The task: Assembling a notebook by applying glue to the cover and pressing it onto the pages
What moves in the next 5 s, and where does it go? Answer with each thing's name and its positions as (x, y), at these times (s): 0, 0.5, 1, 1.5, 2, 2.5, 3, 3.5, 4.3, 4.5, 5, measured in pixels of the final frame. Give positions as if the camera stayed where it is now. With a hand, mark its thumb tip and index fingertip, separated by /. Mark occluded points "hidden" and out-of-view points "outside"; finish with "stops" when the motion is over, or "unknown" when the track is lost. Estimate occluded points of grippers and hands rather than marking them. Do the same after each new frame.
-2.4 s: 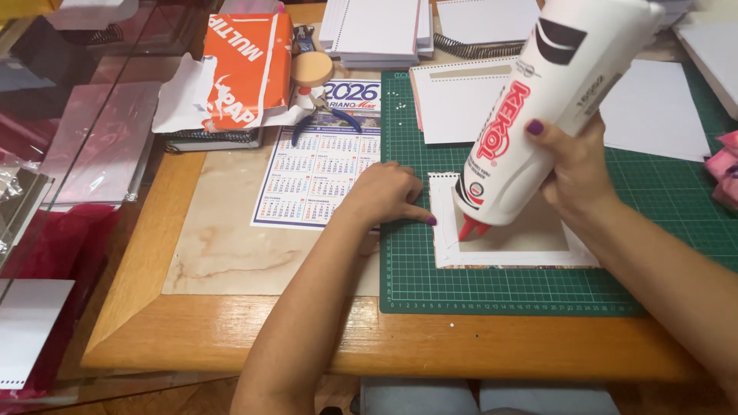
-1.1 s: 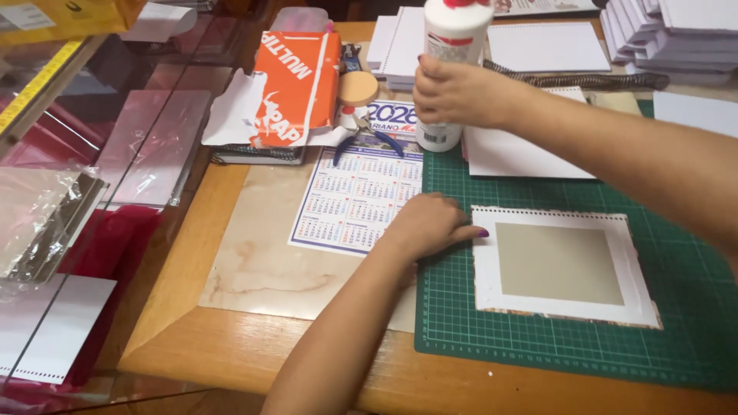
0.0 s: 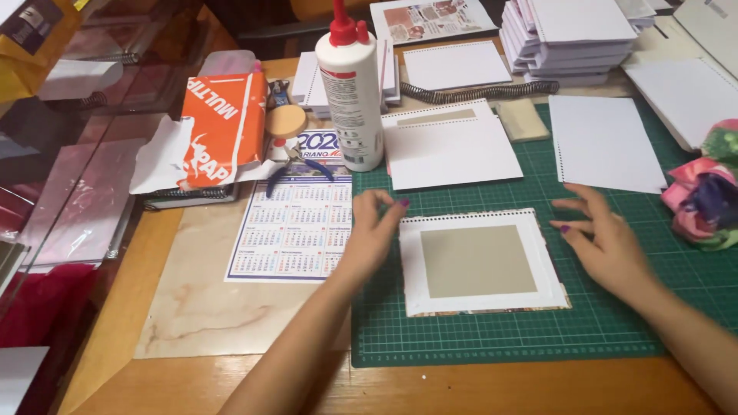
punched notebook cover with gray center: (479, 262) (479, 262) (487, 253) (485, 221) (477, 160) (465, 202) (469, 216) stops
left hand: (402, 205)/(393, 208) (387, 233)/(389, 231) (380, 234)/(385, 228) (353, 223)/(367, 220) (486, 198)/(451, 178) (452, 219)/(426, 176) (451, 228)/(431, 178) stops
right hand: (569, 228)/(564, 187) (556, 252)/(556, 206) (571, 226)/(581, 191) (570, 207)/(578, 172) (556, 200)/(577, 164) (589, 188)/(580, 161) (559, 170)/(539, 144) (560, 178)/(533, 157) (566, 196)/(532, 170) (563, 189)/(534, 160) (565, 188)/(536, 162)

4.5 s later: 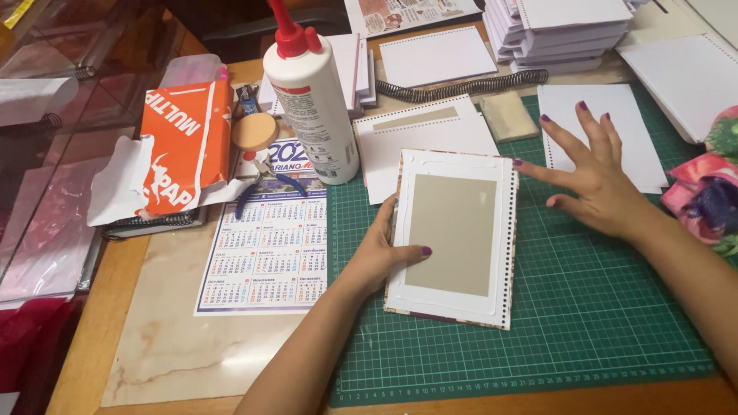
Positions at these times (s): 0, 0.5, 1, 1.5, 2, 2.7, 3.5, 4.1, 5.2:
punched notebook cover with gray center: (451, 235) (451, 235) (449, 234) (448, 231) (449, 229) (446, 224) (444, 219) (448, 226) (437, 210)
left hand: (428, 251)/(410, 191) (429, 252)/(412, 193) (427, 251)/(409, 191) (425, 249)/(407, 188) (425, 249)/(405, 187) (423, 245)/(404, 188) (422, 242)/(401, 185) (424, 245)/(402, 184) (418, 235)/(391, 184)
right hand: (551, 203)/(519, 169) (553, 202)/(521, 171) (549, 227)/(514, 192) (552, 259)/(513, 228) (553, 287)/(512, 256) (557, 329)/(511, 294) (660, 241)/(551, 259) (564, 145)/(497, 148) (534, 264)/(492, 243)

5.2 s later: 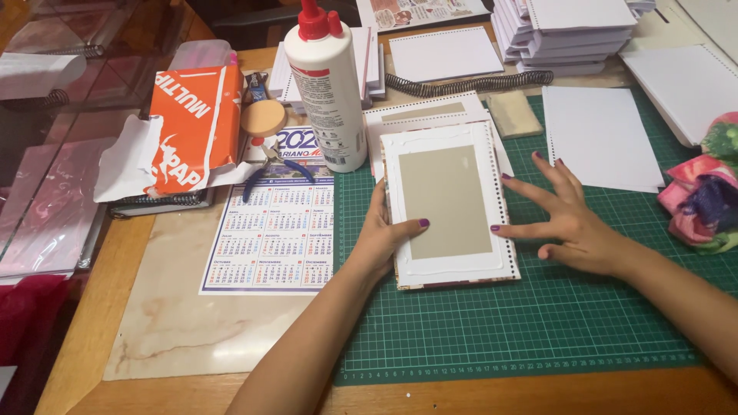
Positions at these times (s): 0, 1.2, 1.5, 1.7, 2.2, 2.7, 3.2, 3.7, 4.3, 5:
punched notebook cover with gray center: (444, 202) (431, 190) (431, 191) (432, 189) (433, 191) (440, 195) (446, 199) (447, 200) (452, 204) (454, 207)
left hand: (426, 224)/(400, 175) (418, 213)/(384, 177) (416, 214)/(379, 174) (417, 215)/(378, 172) (417, 215)/(384, 174) (422, 219)/(394, 176) (425, 222)/(399, 174) (427, 223)/(401, 173) (432, 225)/(407, 177) (446, 227)/(405, 171)
right hand: (540, 254)/(498, 234) (490, 293)/(491, 227) (493, 280)/(473, 232) (527, 284)/(497, 236) (540, 280)/(502, 237) (537, 256)/(496, 215) (528, 216)/(488, 183) (518, 182)/(489, 154) (508, 165)/(487, 130) (448, 179)/(446, 136)

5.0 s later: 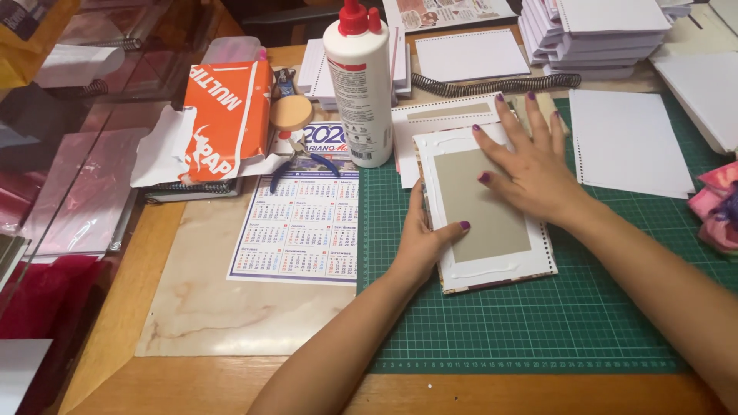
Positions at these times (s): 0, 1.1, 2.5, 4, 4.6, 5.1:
punched notebook cover with gray center: (481, 204) (483, 206) (489, 232) (493, 238) (519, 214) (503, 201)
left hand: (473, 223)/(432, 167) (473, 223)/(434, 169) (466, 244)/(455, 175) (465, 249)/(460, 178) (403, 175)/(462, 184) (462, 218)/(434, 185)
right hand: (476, 176)/(474, 134) (458, 181)/(455, 144) (521, 195)/(488, 166) (550, 183)/(526, 140) (554, 180)/(571, 104) (546, 175)/(567, 112)

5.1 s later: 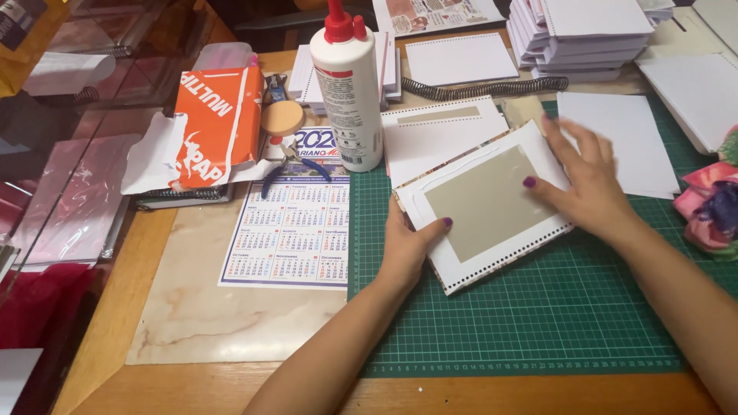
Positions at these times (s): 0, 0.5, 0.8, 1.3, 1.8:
right hand: (529, 178)/(549, 116) (490, 202)/(487, 146) (451, 227)/(437, 172) (437, 250)/(417, 203) (433, 250)/(415, 202)

